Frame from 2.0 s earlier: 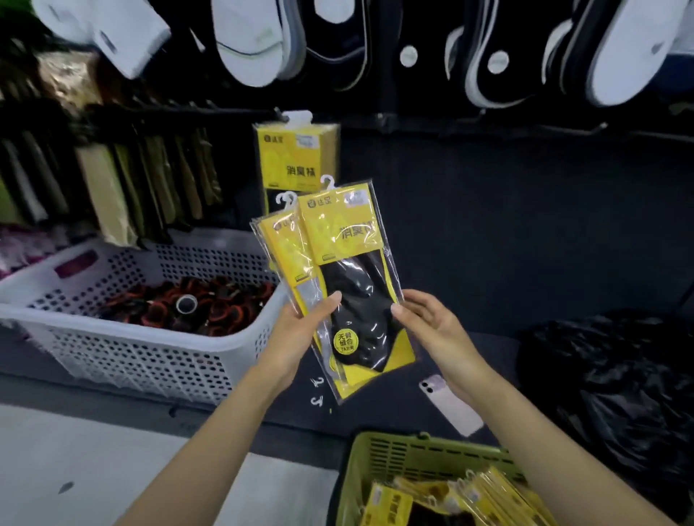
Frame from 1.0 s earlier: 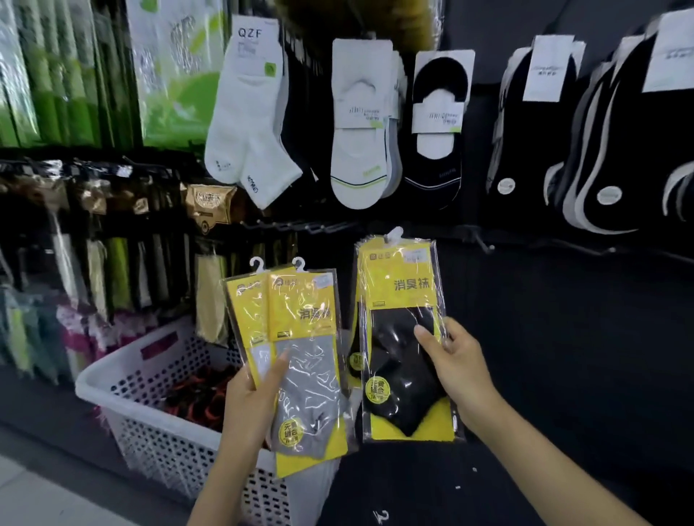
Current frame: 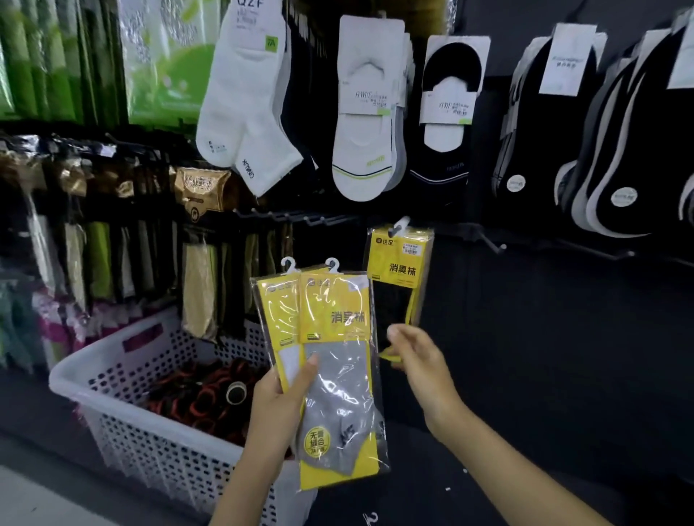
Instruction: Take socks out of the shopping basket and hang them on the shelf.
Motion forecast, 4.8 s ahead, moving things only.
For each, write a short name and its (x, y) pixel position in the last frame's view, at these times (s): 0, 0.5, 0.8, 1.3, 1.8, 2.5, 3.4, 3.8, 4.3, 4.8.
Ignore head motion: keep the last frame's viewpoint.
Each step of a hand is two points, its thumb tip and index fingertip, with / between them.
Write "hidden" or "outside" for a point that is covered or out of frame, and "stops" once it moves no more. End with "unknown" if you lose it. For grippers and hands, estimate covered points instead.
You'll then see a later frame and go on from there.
gray socks in yellow pack: (338, 374) (413, 366) (400, 334) (395, 314) (402, 302) hidden hidden hidden hidden hidden
white socks in yellow pack: (282, 342) (316, 370) (296, 363) (296, 361) (352, 376) (399, 323) (400, 332) stops
left hand: (318, 360)/(324, 363) (300, 353)/(322, 381) (277, 352)/(303, 359) (282, 352)/(288, 388) (340, 359)/(354, 385) (361, 372)/(370, 352) outside outside outside outside
right hand: (387, 329)/(385, 327) (430, 332)/(423, 331) (413, 299)/(408, 298) (412, 307)/(412, 307) (376, 376)/(369, 373) (417, 321)/(413, 324) outside outside outside outside

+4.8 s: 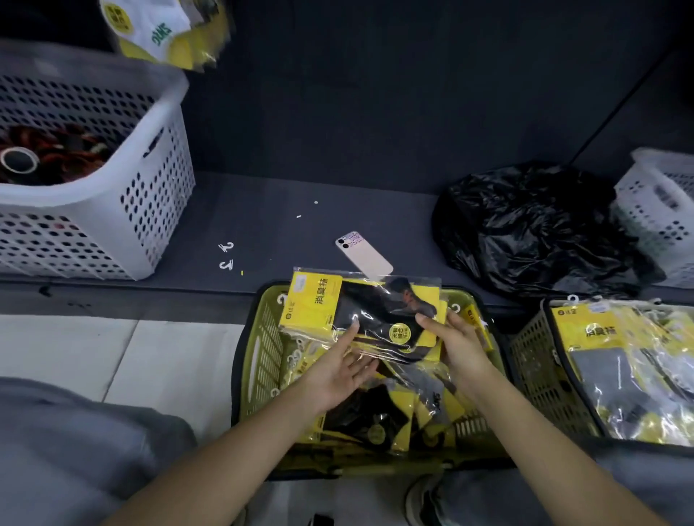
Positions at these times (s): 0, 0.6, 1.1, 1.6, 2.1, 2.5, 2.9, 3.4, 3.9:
black socks with red logo in yellow pack: (363, 312) (174, 32) (28, 8) outside outside outside outside hidden hidden
black socks with small green logo in yellow pack: hidden (133, 91) outside outside outside outside (118, 37) outside outside
left hand: (362, 323)/(367, 332) (197, 78)/(201, 95) outside/(50, 82) outside outside outside outside outside outside
right hand: (413, 316)/(429, 303) (298, 125)/(312, 111) outside/(113, 19) outside outside outside/(65, 19) outside/(138, 2) outside outside

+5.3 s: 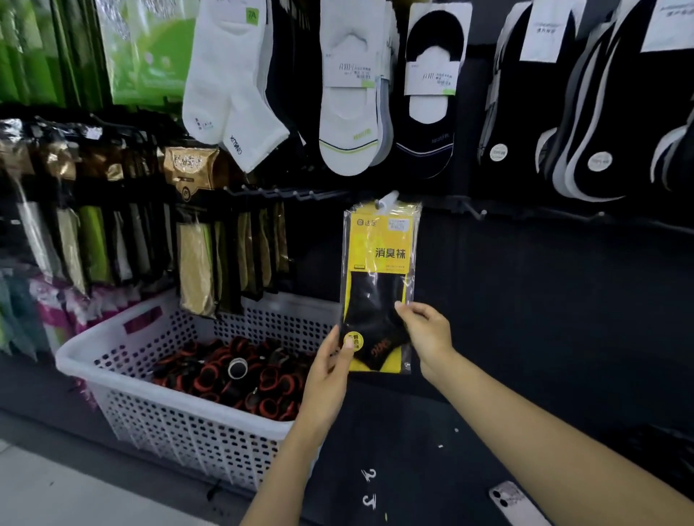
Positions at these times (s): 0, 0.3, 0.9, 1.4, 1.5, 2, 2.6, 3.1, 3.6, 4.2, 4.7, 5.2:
black socks in yellow pack: hidden hidden outside outside outside outside (552, 459) (422, 389) (395, 303) (367, 276) (367, 248) (367, 248)
gray SHL socks in yellow pack: hidden hidden hidden hidden hidden hidden (419, 397) (344, 344) (294, 335) (280, 330) (319, 336) (394, 312)
left hand: (354, 340)/(343, 322) (389, 411)/(370, 389) outside outside outside outside (478, 429)/(470, 437) (380, 367)/(368, 355) (273, 311)/(271, 351) (256, 305)/(256, 340) (301, 310)/(291, 345) (357, 325)/(354, 304)
right hand: (396, 302)/(397, 308) (448, 419)/(451, 409) outside outside outside outside (591, 510)/(582, 480) (424, 344)/(417, 336) (419, 265)/(411, 263) (393, 255)/(392, 261) (396, 286)/(391, 292) (415, 278)/(406, 281)

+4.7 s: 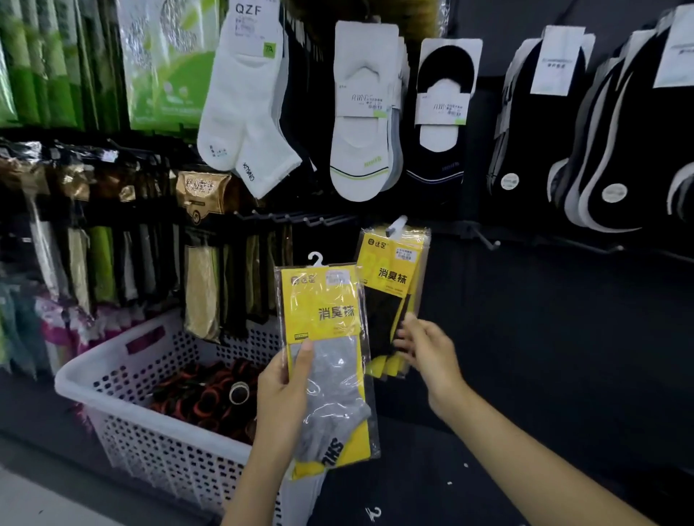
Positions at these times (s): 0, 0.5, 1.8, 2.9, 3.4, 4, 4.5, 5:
gray SHL socks in yellow pack: (325, 365) (402, 342) (371, 304) (371, 304) (371, 304) (371, 304) hidden hidden
white socks in yellow pack: hidden hidden hidden hidden hidden (434, 359) (391, 322) (398, 297)
gray SNRG socks in yellow pack: hidden hidden outside outside (561, 519) (299, 358) (279, 358) (337, 386)
left hand: (309, 341)/(297, 379) (367, 359)/(363, 334) outside outside (544, 485)/(516, 447) (294, 340)/(287, 329) (273, 337)/(269, 333) (331, 355)/(326, 337)
right hand: (406, 315)/(400, 321) (427, 310)/(417, 311) outside outside (609, 484)/(569, 468) (451, 326)/(446, 326) (405, 296)/(403, 302) (391, 330)/(366, 333)

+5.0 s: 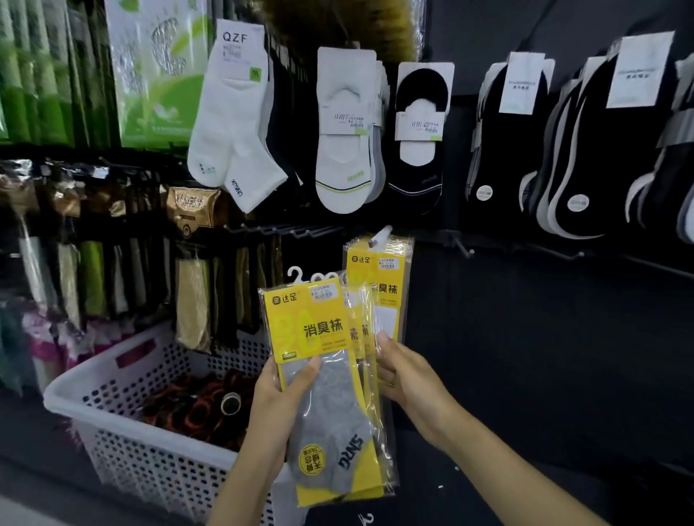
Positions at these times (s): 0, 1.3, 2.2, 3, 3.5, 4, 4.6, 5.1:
gray socks in yellow pack: (363, 352) (372, 322) (372, 261) hidden hidden hidden hidden hidden
gray SNRG socks in yellow pack: (323, 390) (278, 367) (385, 376) (373, 327) (375, 257) hidden hidden hidden
black socks in yellow pack: hidden (323, 356) (303, 382) (290, 373) (367, 365) (369, 339) (364, 338) (361, 375)
left hand: (318, 361)/(314, 344) (258, 343)/(271, 337) (282, 346)/(283, 341) (267, 338)/(274, 330) (341, 336)/(346, 320) (336, 337)/(338, 320) (337, 352)/(328, 324) (385, 431)/(360, 397)
right hand: (375, 336)/(352, 340) (406, 322)/(415, 321) (415, 324)/(413, 338) (405, 310)/(417, 311) (388, 336)/(384, 334) (387, 306)/(382, 313) (384, 310)/(383, 321) (461, 460)/(461, 454)

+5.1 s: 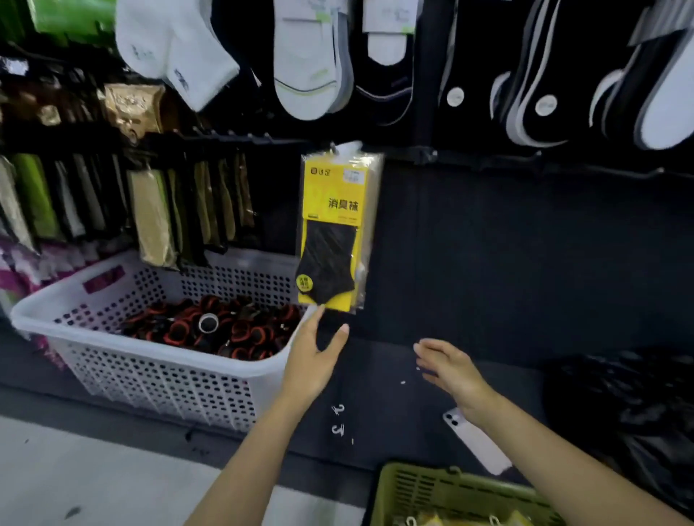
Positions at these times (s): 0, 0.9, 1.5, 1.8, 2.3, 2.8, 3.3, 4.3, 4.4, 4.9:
black socks with red logo in yellow pack: hidden outside outside outside (562, 409) (511, 336) (456, 251) (429, 181) stops
black socks in yellow pack: hidden hidden hidden outside (486, 397) (448, 316) (312, 224) (395, 294) (403, 296) (449, 251)
black socks with red logo in yellow pack: hidden hidden hidden hidden hidden (423, 426) (307, 322) (346, 281) (358, 279) (344, 290)
left hand: (346, 323)/(325, 299) outside outside (493, 505)/(426, 448) (510, 430)/(508, 434) (462, 337)/(449, 342) (297, 227)/(285, 266) (381, 281)/(366, 274) (391, 286)/(380, 280) (326, 257)/(323, 286)
right hand: (414, 346)/(415, 343) outside outside outside (551, 458)/(542, 420) (534, 313)/(519, 312) (470, 218)/(457, 219) (419, 252)/(414, 258) (429, 259)/(425, 266) (478, 219)/(469, 219)

